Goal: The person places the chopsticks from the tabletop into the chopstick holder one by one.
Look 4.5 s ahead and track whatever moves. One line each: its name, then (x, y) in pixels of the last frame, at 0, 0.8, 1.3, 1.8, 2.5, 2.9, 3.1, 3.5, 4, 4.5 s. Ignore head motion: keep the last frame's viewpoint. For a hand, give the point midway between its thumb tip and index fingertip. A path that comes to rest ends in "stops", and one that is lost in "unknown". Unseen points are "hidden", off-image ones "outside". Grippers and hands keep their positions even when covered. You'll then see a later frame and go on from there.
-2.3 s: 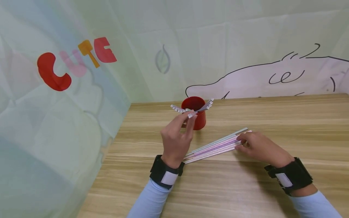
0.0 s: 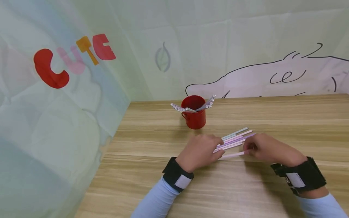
pale pink chopstick: (225, 156) (225, 151) (225, 146) (220, 137) (204, 122) (194, 117) (194, 112) stops
left hand: (215, 147) (216, 152) (216, 146) (215, 137) (200, 123) (191, 117) (189, 113) stops
right hand: (237, 152) (233, 140) (233, 139) (230, 140) (230, 143) (229, 143) (229, 144) (230, 145) (231, 147) (233, 148)

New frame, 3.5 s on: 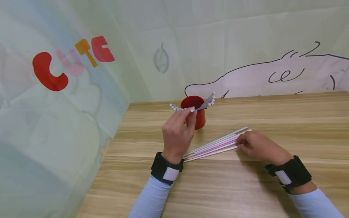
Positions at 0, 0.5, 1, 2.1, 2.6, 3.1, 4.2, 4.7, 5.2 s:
pink chopstick: (214, 153) (215, 154) (215, 154) (217, 151) (221, 145) (222, 142) (216, 130) (202, 119) (193, 116)
left hand: (188, 112) (189, 111) (189, 113) (204, 128) (211, 141) (212, 145) (208, 131) (197, 121) (188, 116)
right hand: (229, 145) (231, 147) (233, 148) (234, 144) (234, 139) (233, 135) (236, 136) (237, 139) (239, 141)

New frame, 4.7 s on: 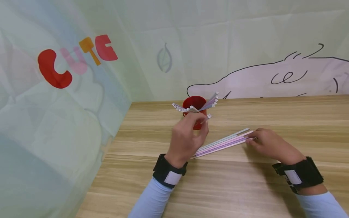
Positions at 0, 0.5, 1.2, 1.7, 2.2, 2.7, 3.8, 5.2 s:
pink chopstick: (205, 119) (196, 115) (197, 114) (200, 114) (205, 113) stops
pale pink chopstick: (220, 148) (220, 150) (221, 152) (222, 153) (222, 152) (221, 148) (229, 141) (209, 123)
left hand: (200, 121) (191, 115) (192, 113) (193, 114) (195, 114) (198, 121) (223, 142) (204, 119)
right hand: (239, 139) (241, 142) (242, 146) (242, 148) (242, 146) (239, 141) (236, 135) (237, 128)

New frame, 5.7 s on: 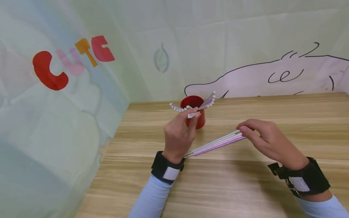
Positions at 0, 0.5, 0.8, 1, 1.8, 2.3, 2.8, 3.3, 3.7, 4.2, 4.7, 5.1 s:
pale pink chopstick: (194, 114) (195, 114) (196, 113) (198, 113) (199, 115) (198, 115) (197, 112) (195, 101) (198, 104) stops
purple chopstick: (219, 146) (219, 146) (219, 146) (219, 146) (219, 146) (219, 146) (221, 146) (222, 146) (223, 148) (224, 150) (223, 147) (225, 143)
left hand: (192, 114) (191, 113) (192, 112) (192, 112) (192, 113) (195, 118) (198, 119) (192, 110) (197, 117) (202, 122) (214, 135) (220, 143)
right hand: (232, 129) (230, 130) (231, 130) (232, 130) (239, 132) (242, 136) (242, 137) (244, 138) (245, 141) (244, 144) (241, 141) (239, 135)

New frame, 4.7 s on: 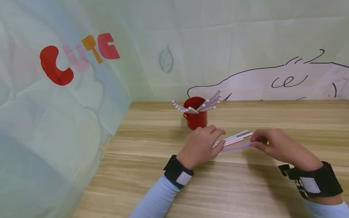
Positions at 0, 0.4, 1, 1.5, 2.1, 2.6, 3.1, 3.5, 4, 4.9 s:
purple chopstick: (227, 150) (229, 146) (225, 138) (215, 127) (197, 117) (193, 112) (198, 112) (199, 113) (204, 109) hidden
pink chopstick: (226, 144) (226, 144) (226, 144) (226, 144) (226, 144) (226, 144) (226, 144) (217, 148) (219, 148) (221, 153)
left hand: (217, 137) (222, 145) (218, 139) (210, 131) (194, 117) (191, 114) (193, 112) (194, 113) (195, 110) (208, 126)
right hand: (243, 144) (242, 138) (244, 126) (234, 133) (231, 140) (231, 141) (231, 142) (231, 145) (231, 145) (236, 149)

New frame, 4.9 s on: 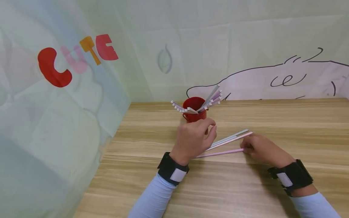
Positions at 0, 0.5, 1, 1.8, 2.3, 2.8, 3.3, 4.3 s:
pink chopstick: (220, 153) (223, 154) (225, 152) (226, 144) (221, 138) (204, 127) (156, 102) (168, 101)
left hand: (207, 127) (215, 141) (217, 151) (219, 146) (214, 139) (200, 126) (156, 101) (164, 101)
right hand: (236, 148) (241, 149) (239, 146) (242, 130) (238, 131) (236, 135) (237, 138) (239, 142)

